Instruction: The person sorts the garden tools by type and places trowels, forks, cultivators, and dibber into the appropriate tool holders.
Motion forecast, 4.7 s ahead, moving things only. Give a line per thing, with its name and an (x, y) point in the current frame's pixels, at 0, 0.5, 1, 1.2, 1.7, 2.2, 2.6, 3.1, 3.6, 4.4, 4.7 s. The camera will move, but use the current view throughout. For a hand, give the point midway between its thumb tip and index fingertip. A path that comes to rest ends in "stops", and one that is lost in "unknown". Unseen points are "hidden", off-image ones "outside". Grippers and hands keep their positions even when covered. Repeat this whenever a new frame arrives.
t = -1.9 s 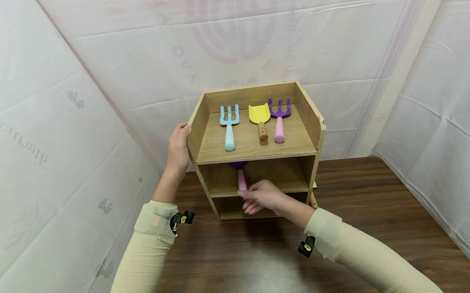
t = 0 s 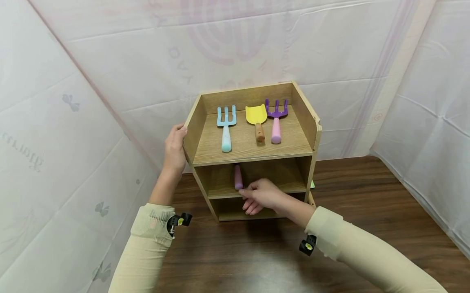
right hand: (236, 197) (255, 196) (296, 176) (310, 169) (324, 163) (318, 169) (308, 179) (305, 194) (307, 200) stops

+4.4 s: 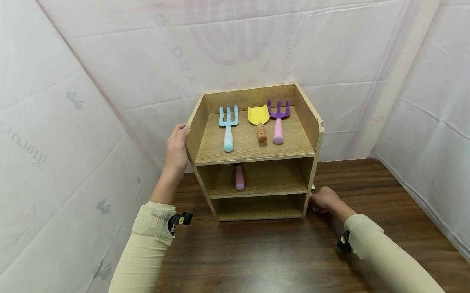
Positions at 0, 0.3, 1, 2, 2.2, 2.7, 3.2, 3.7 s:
green garden fork with wooden handle: (313, 189) (311, 190) (314, 189) (330, 159) (336, 152) (347, 136) (348, 132) (325, 164)
right hand: (308, 202) (310, 202) (309, 195) (321, 168) (324, 163) (333, 150) (336, 148) (311, 172)

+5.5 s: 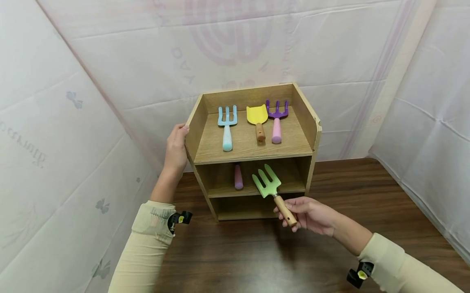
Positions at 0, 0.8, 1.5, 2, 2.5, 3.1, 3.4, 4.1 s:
green garden fork with wooden handle: (275, 195) (275, 186) (273, 184) (273, 181) (272, 176) (271, 171) (270, 169) (269, 166)
right hand: (274, 210) (272, 197) (267, 205) (267, 204) (266, 201) (267, 196) (266, 195) (264, 191)

